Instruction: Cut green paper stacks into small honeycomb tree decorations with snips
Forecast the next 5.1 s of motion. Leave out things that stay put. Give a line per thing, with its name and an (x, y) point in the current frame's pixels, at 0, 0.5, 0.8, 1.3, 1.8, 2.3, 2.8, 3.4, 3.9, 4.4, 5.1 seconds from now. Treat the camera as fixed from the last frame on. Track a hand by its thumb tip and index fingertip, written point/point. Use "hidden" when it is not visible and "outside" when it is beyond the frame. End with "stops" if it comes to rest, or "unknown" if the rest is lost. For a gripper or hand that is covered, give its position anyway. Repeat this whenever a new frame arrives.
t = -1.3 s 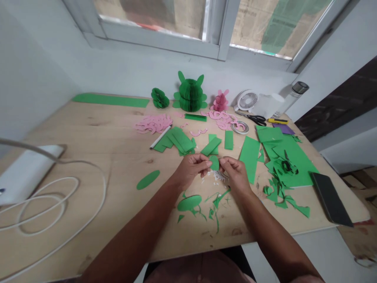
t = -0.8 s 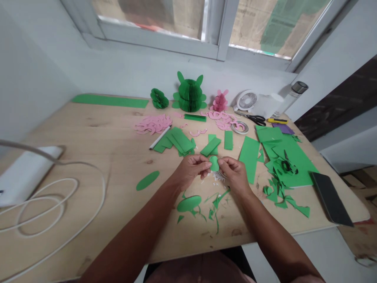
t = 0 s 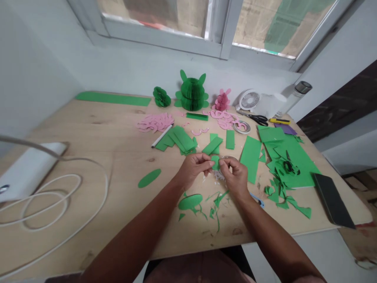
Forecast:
small rounded green paper stack: (215, 163) (215, 167) (217, 163) (215, 164) (216, 166) (216, 165) (216, 167) (218, 171) (222, 179) stops
blue-handled thread snips: (256, 199) (256, 199) (256, 199) (256, 199) (256, 199) (256, 199) (246, 194) (249, 191) (237, 183) stops
left hand: (216, 164)/(211, 165) (217, 167)/(212, 169) (218, 166)/(214, 166) (216, 167)/(211, 168) (217, 169)/(213, 168) (217, 166)/(213, 167) (217, 169)/(212, 169) (220, 173)/(215, 173) (223, 182)/(218, 181) stops
right hand: (220, 162)/(218, 168) (217, 164)/(217, 169) (219, 161)/(219, 165) (218, 162)/(218, 165) (218, 162)/(218, 166) (225, 157)/(223, 157) (245, 196)/(244, 189) (249, 196)/(249, 193) (239, 183)/(235, 189) (234, 187)/(230, 185) (234, 186)/(230, 185)

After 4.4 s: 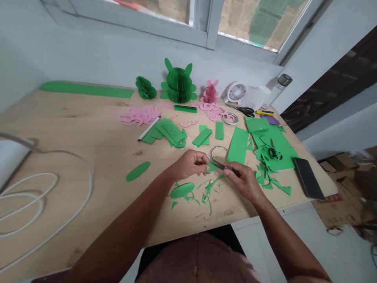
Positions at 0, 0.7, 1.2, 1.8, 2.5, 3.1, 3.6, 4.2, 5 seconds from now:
small rounded green paper stack: (212, 167) (213, 167) (213, 167) (213, 168) (213, 168) (213, 169) (212, 171) (210, 159) (209, 155)
blue-handled thread snips: (226, 167) (225, 168) (225, 167) (226, 167) (225, 168) (231, 164) (223, 162) (227, 155) (225, 149)
left hand: (212, 170)/(208, 169) (212, 170)/(208, 169) (212, 171)/(208, 169) (212, 171)/(208, 170) (212, 172)/(208, 170) (213, 173)/(209, 171) (212, 174)/(208, 173) (214, 162)/(210, 164) (211, 158)/(207, 159)
right hand: (223, 171)/(220, 170) (223, 170)/(219, 171) (223, 171)/(220, 172) (225, 171)/(221, 171) (223, 172)/(220, 172) (229, 168)/(226, 168) (213, 166)/(219, 171) (215, 157)/(218, 163) (214, 152)/(217, 158)

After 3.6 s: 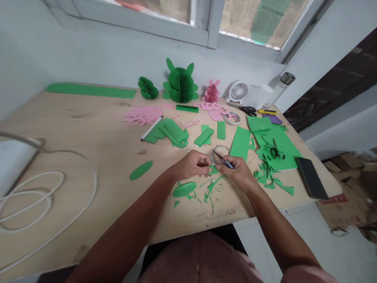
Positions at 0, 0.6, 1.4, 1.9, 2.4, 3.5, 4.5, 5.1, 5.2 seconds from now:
small rounded green paper stack: (214, 171) (212, 158) (211, 154) (203, 149) stops
blue-handled thread snips: (224, 161) (229, 154) (227, 149) (216, 141) (209, 150) stops
left hand: (214, 173)/(210, 172) (216, 161)/(212, 163) (213, 157)/(208, 158) (205, 148)/(201, 150) (204, 148)/(201, 151) (204, 146)/(200, 149) stops
right hand: (215, 166)/(221, 171) (217, 156)/(220, 163) (216, 151)/(219, 158) (213, 144)/(212, 151) (210, 149)/(214, 162) (211, 148)/(211, 161) (210, 149)/(208, 160) stops

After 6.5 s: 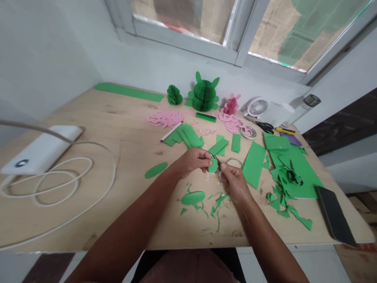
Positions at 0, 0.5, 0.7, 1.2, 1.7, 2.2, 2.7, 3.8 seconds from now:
blue-handled thread snips: (219, 163) (219, 163) (219, 163) (218, 163) (219, 163) (223, 161) (229, 164) (226, 163)
left hand: (215, 164)/(211, 164) (215, 165)/(211, 164) (214, 165)/(211, 165) (215, 165)/(210, 165) (214, 165)/(210, 166) (214, 167)/(211, 167) (216, 171)/(215, 172) (219, 163)/(216, 164)
right hand: (221, 165)/(222, 179) (221, 165)/(223, 179) (221, 165)/(219, 177) (221, 165)/(217, 175) (221, 165)/(216, 175) (224, 163)/(219, 170) (218, 167)/(221, 171) (230, 160)/(221, 170)

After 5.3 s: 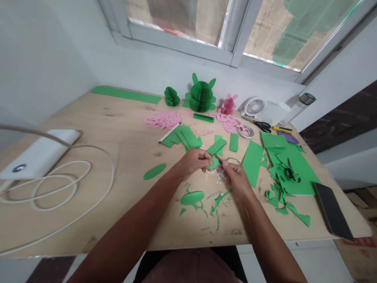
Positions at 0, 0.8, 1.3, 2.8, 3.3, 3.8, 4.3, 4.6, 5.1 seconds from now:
blue-handled thread snips: (221, 162) (221, 163) (221, 163) (227, 162) (233, 160) (229, 161) (231, 160) (227, 160) (223, 161)
left hand: (214, 164)/(212, 164) (214, 164)/(212, 165) (214, 165)/(211, 165) (217, 170)/(215, 171) (217, 166)/(213, 166) (216, 161)/(212, 160) (221, 162)/(214, 160) (218, 159)/(213, 159) (218, 158)/(213, 159)
right hand: (223, 162)/(218, 173) (222, 162)/(218, 173) (222, 162)/(218, 173) (218, 166)/(222, 169) (223, 163)/(226, 166) (219, 164)/(223, 167) (221, 163)/(225, 167) (229, 159)/(222, 167) (225, 160)/(219, 170)

